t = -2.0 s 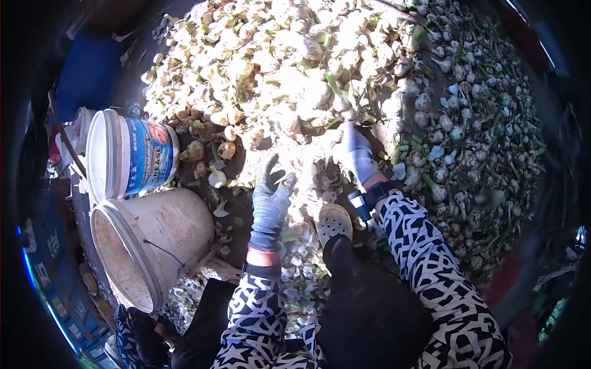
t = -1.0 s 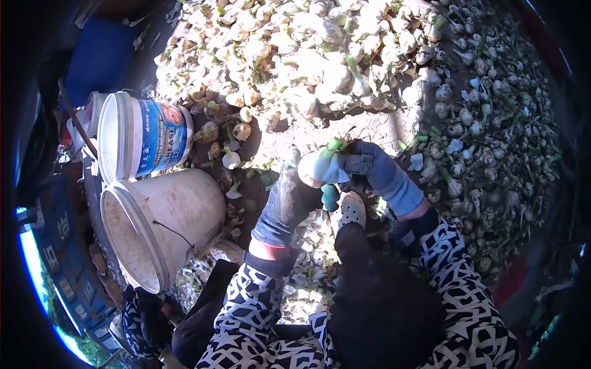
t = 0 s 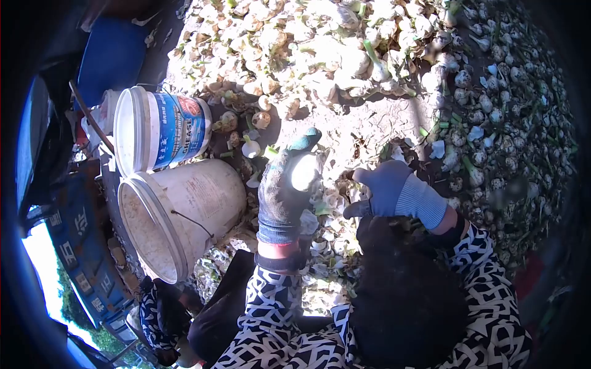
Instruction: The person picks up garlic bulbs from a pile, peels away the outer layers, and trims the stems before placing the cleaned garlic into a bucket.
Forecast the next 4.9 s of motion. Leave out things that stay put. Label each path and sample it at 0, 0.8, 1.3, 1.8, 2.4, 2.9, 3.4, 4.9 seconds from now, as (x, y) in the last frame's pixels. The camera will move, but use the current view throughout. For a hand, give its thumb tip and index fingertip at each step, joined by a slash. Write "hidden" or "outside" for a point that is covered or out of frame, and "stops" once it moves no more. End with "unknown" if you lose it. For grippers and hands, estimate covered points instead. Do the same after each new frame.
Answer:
garlic bulb with green stem: (306, 173) (280, 151) (305, 156) (297, 164) hidden hidden hidden hidden
garlic bulb with green stem: hidden hidden hidden hidden hidden (356, 156) (312, 151) (280, 176)
left hand: (312, 170)/(303, 146) (256, 154)/(273, 132) (285, 165)/(294, 148) (288, 165)/(294, 153) (226, 192)/(229, 171) (304, 167)/(291, 163) (324, 155)/(298, 137) (253, 174)/(271, 156)
right hand: (351, 213)/(364, 183) (350, 217)/(346, 207) (316, 161)/(322, 154) (345, 174)/(336, 168) (318, 104)/(310, 92) (353, 151)/(352, 147) (330, 146)/(333, 145) (377, 219)/(366, 213)

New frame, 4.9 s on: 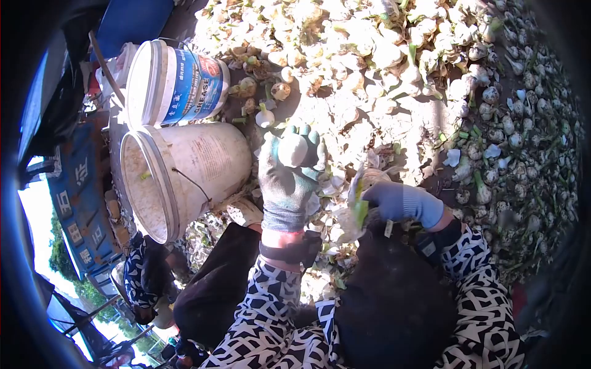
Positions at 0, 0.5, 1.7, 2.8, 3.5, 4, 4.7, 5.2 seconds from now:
garlic bulb with green stem: hidden hidden (324, 174) (309, 163) (179, 172) hidden hidden hidden
garlic bulb with green stem: hidden hidden hidden hidden hidden (389, 138) (332, 145) (338, 152)
left hand: (265, 142)/(287, 127) (317, 165)/(289, 136) (334, 160)/(322, 147) (296, 163)/(300, 134) (171, 181)/(185, 152) (364, 157)/(340, 125) (338, 150)/(326, 133) (346, 164)/(331, 138)
right hand: (382, 214)/(372, 205) (342, 129)/(340, 117) (345, 173)/(334, 175) (360, 197)/(352, 187) (384, 159)/(388, 147) (386, 130)/(382, 119) (350, 149)/(346, 129) (353, 144)/(351, 131)

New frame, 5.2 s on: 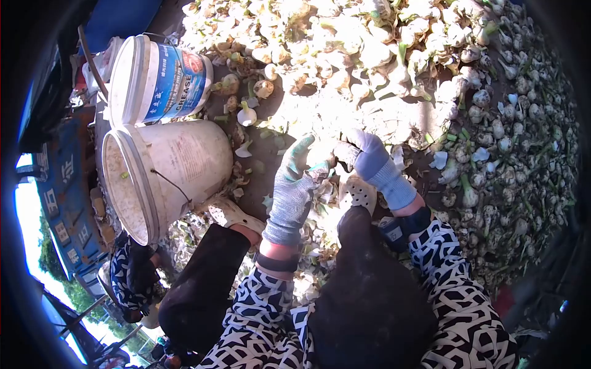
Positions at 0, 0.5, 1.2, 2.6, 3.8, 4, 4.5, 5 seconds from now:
garlic bulb with green stem: (319, 155) (315, 159) (310, 178) (255, 177) hidden hidden hidden hidden
garlic bulb with green stem: hidden hidden hidden hidden (341, 154) (332, 155) (319, 154) (291, 157)
left hand: (328, 167)/(312, 140) (300, 155)/(303, 144) (306, 168)/(310, 145) (235, 155)/(257, 118) (358, 172)/(341, 141) (349, 166)/(342, 148) (316, 150)/(308, 135) (295, 136)/(311, 115)
right hand: (335, 146)/(334, 132) (324, 162)/(324, 171) (326, 187)/(341, 175) (323, 226)/(329, 233) (356, 151)/(351, 147) (354, 150)/(349, 149) (338, 158)/(336, 169) (405, 197)/(381, 191)

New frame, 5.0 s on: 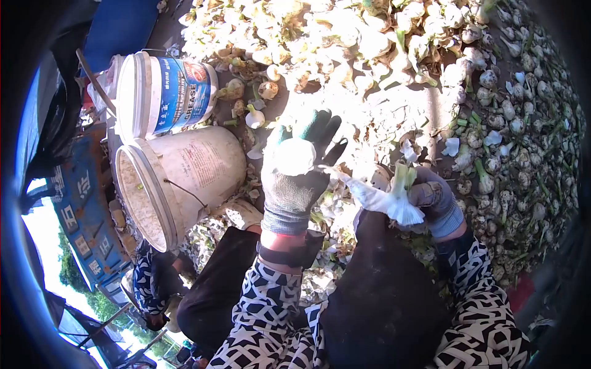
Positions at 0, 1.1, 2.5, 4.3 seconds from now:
garlic bulb with green stem: hidden (337, 126) (292, 161) (268, 169)
left hand: (296, 136)/(311, 114) (344, 143)/(322, 113) (273, 148)/(291, 136) (281, 155)/(283, 125)
right hand: (413, 189)/(389, 184) (340, 126)/(340, 125) (378, 160)/(353, 167) (328, 176)/(333, 183)

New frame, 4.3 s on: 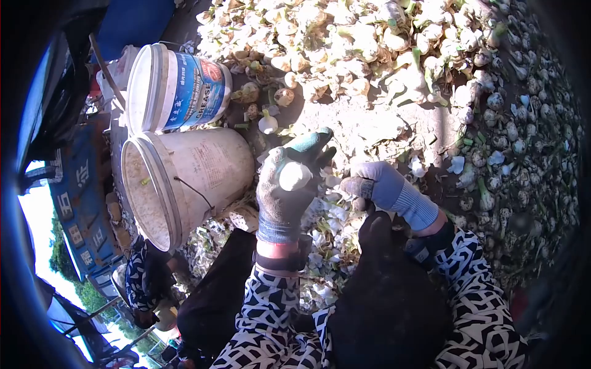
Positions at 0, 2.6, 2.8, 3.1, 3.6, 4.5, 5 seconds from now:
large garlic bulb with thick green stem: hidden (310, 179) (322, 184) (324, 187) (322, 190) (295, 174) (165, 209)
left hand: (309, 162)/(311, 133) (289, 152)/(306, 142) (319, 169)/(322, 159) (332, 165)/(331, 159) (323, 169)/(330, 163) (280, 150)/(294, 137) (148, 209)/(141, 195)
right hand: (346, 187)/(350, 194) (372, 231)/(378, 209) (338, 198)/(355, 184) (344, 187)/(351, 197) (345, 197)/(350, 196) (323, 179)/(324, 164) (401, 154)/(395, 135)

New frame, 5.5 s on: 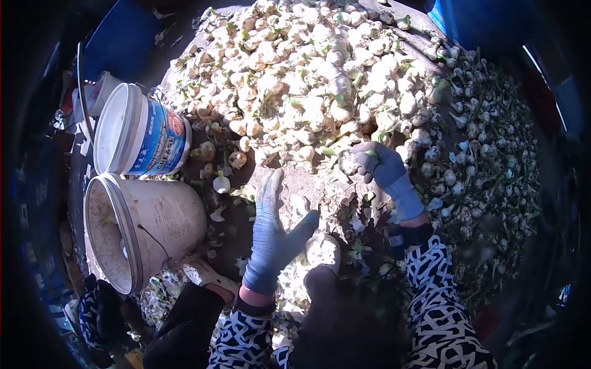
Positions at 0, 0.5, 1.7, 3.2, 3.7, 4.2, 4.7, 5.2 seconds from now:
dirt-speckled garlic bulb with green stem: (350, 162) (311, 211) (273, 230) (267, 237) (270, 236) (239, 227) (273, 236) (274, 236)
left hand: (311, 218)/(278, 175) (321, 224)/(302, 189) (274, 225)/(276, 209) (263, 222)/(272, 216) (264, 226)/(261, 210) (220, 211)/(244, 188) (263, 216)/(277, 197) (285, 244)/(268, 215)
right hand: (360, 155)/(355, 152) (323, 203)/(322, 198) (307, 260)/(318, 247) (296, 241)/(299, 230) (298, 227)/(303, 221) (303, 261)/(300, 256) (273, 245)/(281, 224) (297, 224)/(292, 222)

